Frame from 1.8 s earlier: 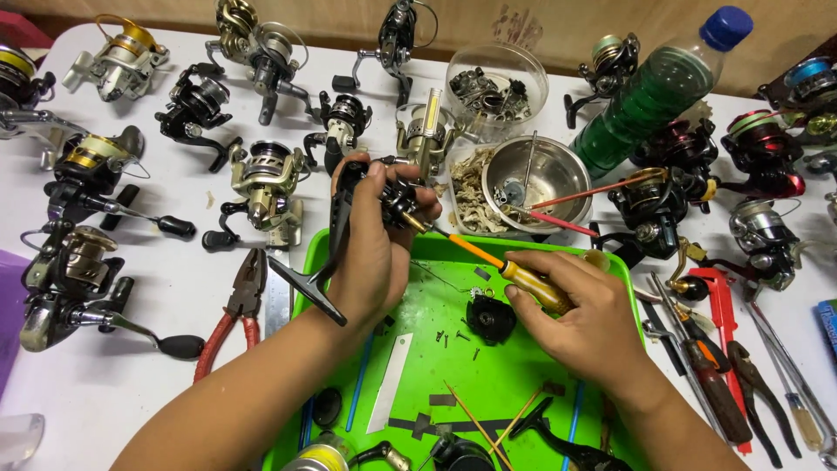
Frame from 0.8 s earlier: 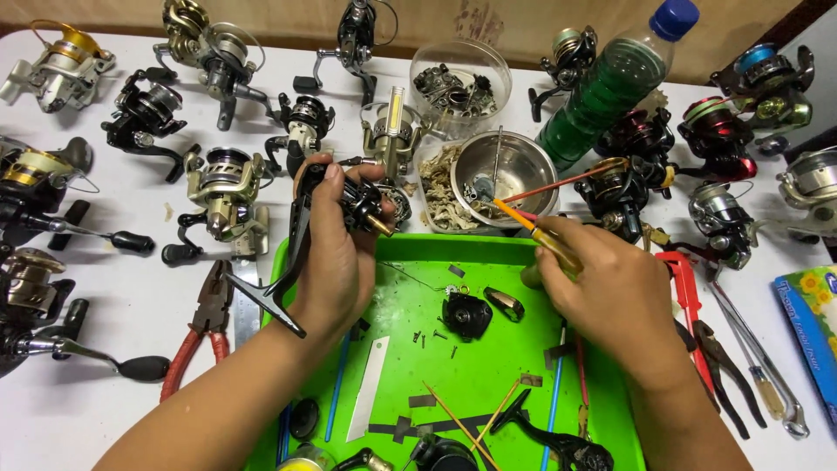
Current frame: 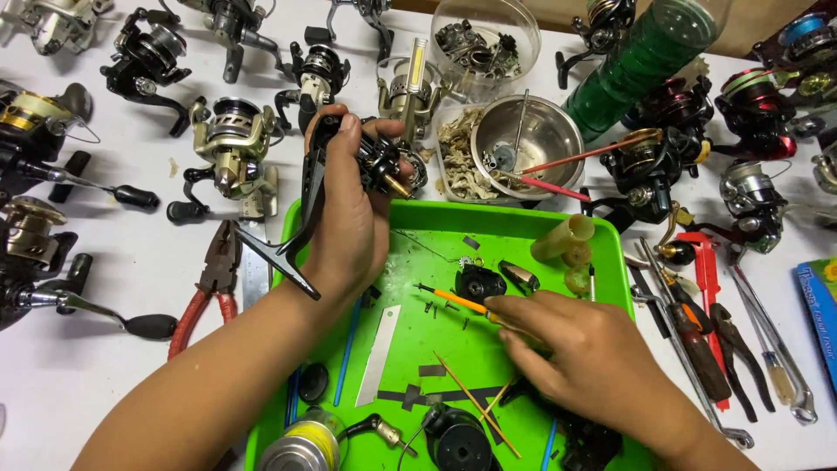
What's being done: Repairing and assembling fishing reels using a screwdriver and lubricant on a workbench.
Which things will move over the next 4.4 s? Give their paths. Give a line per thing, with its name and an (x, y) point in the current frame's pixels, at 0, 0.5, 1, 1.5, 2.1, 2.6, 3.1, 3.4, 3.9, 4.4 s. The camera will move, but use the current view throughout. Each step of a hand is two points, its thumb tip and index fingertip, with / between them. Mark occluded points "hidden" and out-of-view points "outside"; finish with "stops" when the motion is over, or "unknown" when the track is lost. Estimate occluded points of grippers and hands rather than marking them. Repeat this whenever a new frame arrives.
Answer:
black fishing reel body: (330, 177) (330, 170) (414, 216) (420, 221) (427, 229) (433, 239) (435, 239) (432, 236) (386, 184) (362, 171)
yellow and orange screwdriver: (494, 314) (488, 310) (516, 316) (516, 324) (520, 325) (523, 320) (524, 320) (550, 323) (563, 300) (499, 251)
brass pinion gear: (396, 186) (399, 184) (445, 265) (443, 274) (442, 287) (443, 297) (438, 296) (435, 293) (445, 211) (427, 182)
left hand: (349, 123)/(351, 123) (353, 120)/(356, 118) (475, 191)/(465, 188) (478, 203)/(465, 200) (488, 219)/(475, 217) (493, 234)/(479, 228) (490, 235)/(475, 234) (488, 234)/(472, 230) (440, 148)/(424, 134) (390, 125)/(381, 111)
right hand: (506, 335)/(494, 309) (502, 331)/(487, 304) (526, 338)/(516, 306) (527, 345)/(516, 315) (531, 343)/(518, 320) (537, 337)/(525, 320) (539, 338)/(526, 319) (565, 344)/(553, 323) (573, 328)/(567, 282) (506, 280)/(497, 234)

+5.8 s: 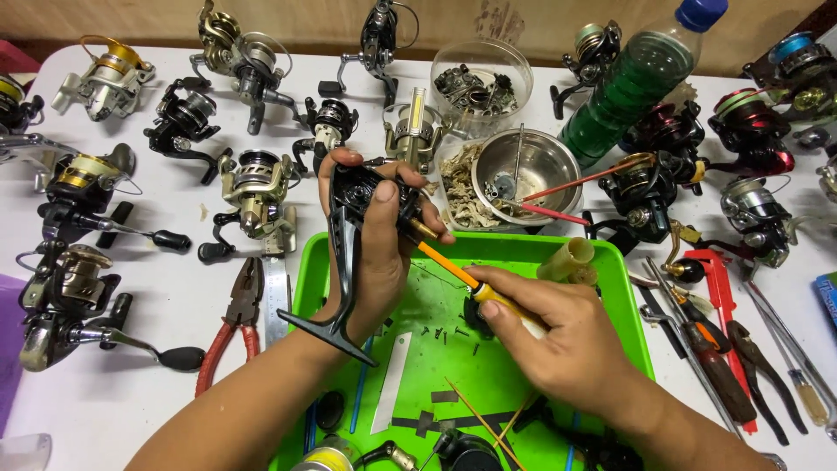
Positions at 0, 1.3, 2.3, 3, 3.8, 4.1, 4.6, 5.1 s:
black fishing reel body: (356, 222) (376, 227) (373, 219) stops
yellow and orange screwdriver: (483, 290) (490, 296) (504, 278) (504, 279) (494, 284) (500, 282) (505, 271) (507, 272)
brass pinion gear: (422, 229) (439, 234) (438, 228) stops
left hand: (388, 186)/(365, 167) (409, 195)/(382, 173) (403, 184)/(381, 168) (399, 186)/(377, 166) (396, 193)/(371, 171) (400, 195)/(375, 171) (395, 189)/(370, 168) (401, 191)/(377, 170)
right hand: (483, 310)/(469, 272) (496, 294)/(466, 315) (502, 285)/(505, 270) (502, 287)/(507, 261) (487, 300)/(493, 278) (498, 296)/(486, 263) (505, 284)/(512, 254) (504, 292)/(511, 261)

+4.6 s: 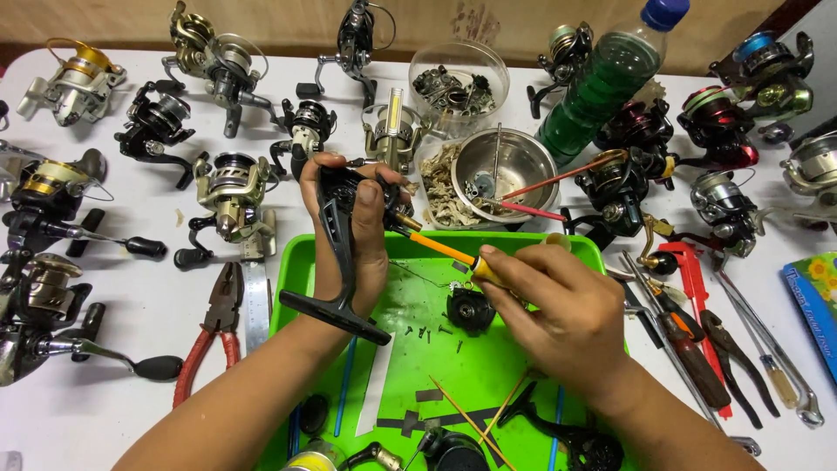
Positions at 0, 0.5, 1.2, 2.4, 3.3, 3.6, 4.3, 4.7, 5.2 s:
right hand: (482, 278)/(487, 248) (481, 287)/(487, 256) (479, 293)/(477, 268) (499, 293)/(511, 252) (493, 288)/(490, 264) (498, 284)/(482, 270) (487, 301)/(490, 266) stops

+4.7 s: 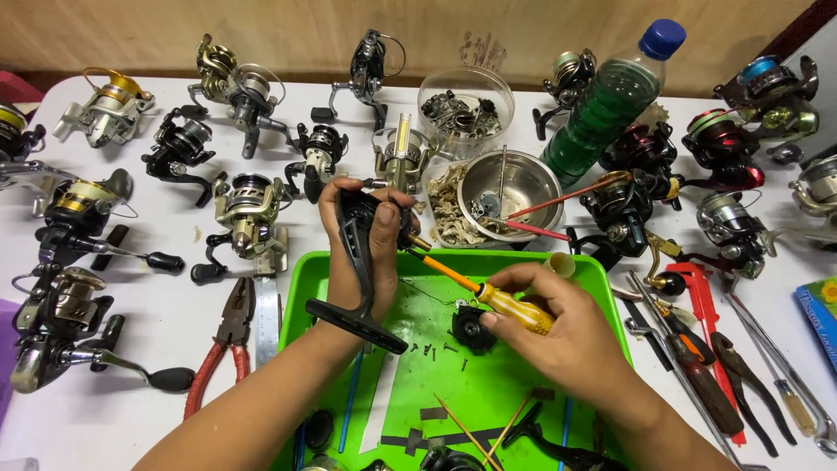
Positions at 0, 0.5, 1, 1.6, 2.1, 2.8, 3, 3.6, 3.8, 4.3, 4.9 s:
black fishing reel body: (360, 238) (361, 234) (358, 237) (431, 281) (431, 282) (399, 240) (395, 239) (400, 254) (404, 261) (394, 238) (381, 220)
yellow and orange screwdriver: (487, 293) (487, 294) (503, 319) (523, 338) (551, 347) (507, 399) (506, 401) (503, 392) stops
brass pinion gear: (418, 242) (419, 241) (412, 239) hidden hidden (433, 262) (432, 262) (459, 264) (463, 266) (467, 253) (498, 243)
left hand: (389, 208)/(365, 190) (386, 203)/(364, 192) (368, 194)/(366, 187) (472, 262)/(449, 237) (473, 267)/(449, 245) (407, 199)/(429, 225) (401, 198)/(430, 225) (450, 268)/(413, 206) (465, 283)/(418, 223) (436, 261)/(401, 199) (377, 218)/(394, 191)
right hand: (486, 323)/(491, 290) (485, 317)/(489, 290) (514, 336)/(503, 311) (537, 356)/(525, 328) (566, 367)/(555, 338) (518, 406)/(511, 390) (503, 400)/(502, 379) (454, 279)/(460, 273) (466, 278)/(469, 274) (479, 272)/(483, 267) (505, 259)/(507, 254)

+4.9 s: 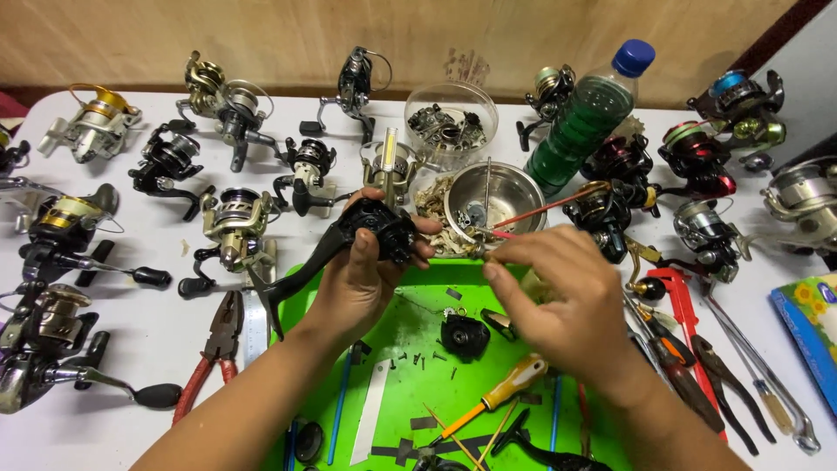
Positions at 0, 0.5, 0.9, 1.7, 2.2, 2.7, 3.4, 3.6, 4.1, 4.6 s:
black fishing reel body: (366, 235) (361, 230) (367, 229) (403, 270) (425, 251) (386, 288) (382, 310) stops
plastic bottle of green liquid: (581, 126) (581, 126) (581, 126) (581, 126) (581, 126) (581, 126) (581, 126) (581, 126) (582, 124) (646, 100)
blue bottle cap: (633, 56) (633, 56) (633, 56) (633, 56) (633, 56) (633, 56) (633, 56) (633, 56) (633, 56) outside
left hand: (363, 232)/(380, 204) (365, 226)/(381, 195) (380, 232)/(384, 198) (421, 297)/(427, 206) (399, 281)/(360, 167) (134, 180)/(162, 106) (320, 91)/(302, 47) (345, 65)/(327, 13) (464, 42)/outside outside
right hand: (488, 270)/(490, 265) (521, 189)/(528, 193) (523, 200)/(527, 193) (444, 308)/(412, 216) (441, 287)/(408, 210) (380, 329)/(382, 273) (569, 149)/(621, 105) (603, 107)/(711, 40) (560, 115)/(604, 82) (656, 85)/(627, 21)

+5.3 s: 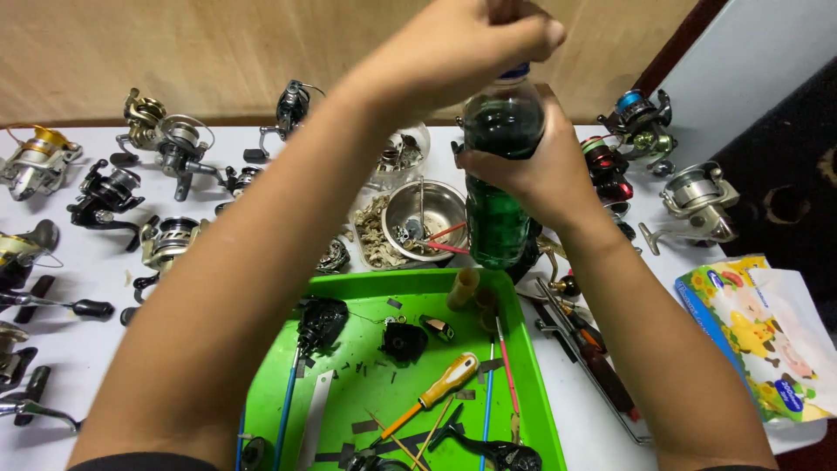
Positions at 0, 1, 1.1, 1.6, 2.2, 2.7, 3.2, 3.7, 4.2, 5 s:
plastic bottle of green liquid: (501, 170) (508, 197) (511, 199) (525, 208) (525, 232) (518, 249) (507, 250) (507, 254) stops
right hand: (462, 162)/(498, 100) (472, 197)/(493, 137) (475, 200)/(493, 143) (488, 212)/(506, 149) (480, 242)/(500, 180) (464, 252)/(484, 199) (451, 254)/(467, 207) (444, 254)/(462, 210) (441, 257)/(457, 212) (448, 261)/(455, 220)

